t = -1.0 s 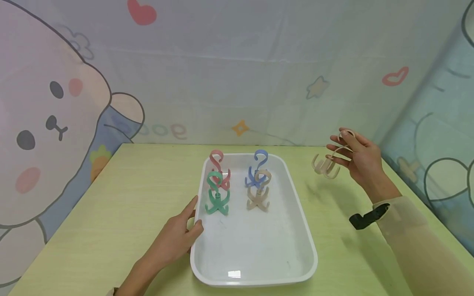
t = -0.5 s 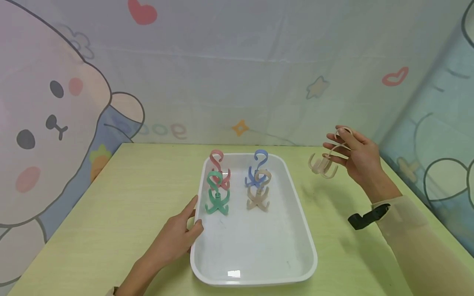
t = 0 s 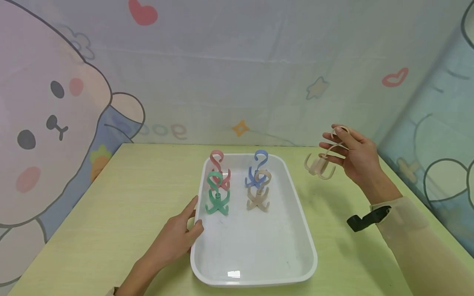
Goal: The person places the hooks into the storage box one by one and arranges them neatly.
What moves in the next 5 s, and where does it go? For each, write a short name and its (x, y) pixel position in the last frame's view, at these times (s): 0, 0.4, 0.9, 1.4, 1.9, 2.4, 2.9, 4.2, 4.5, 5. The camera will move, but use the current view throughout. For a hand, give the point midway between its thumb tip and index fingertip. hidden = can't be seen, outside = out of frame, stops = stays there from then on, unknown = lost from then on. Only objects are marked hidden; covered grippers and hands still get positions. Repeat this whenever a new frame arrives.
beige four-prong plastic hook: hidden (321, 160) (319, 161) (317, 161) (314, 162) (309, 162) (304, 163) (284, 168) (280, 171) (273, 176)

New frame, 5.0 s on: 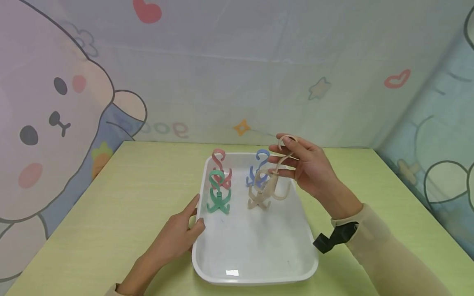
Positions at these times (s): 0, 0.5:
beige four-prong plastic hook: (275, 175) (267, 182)

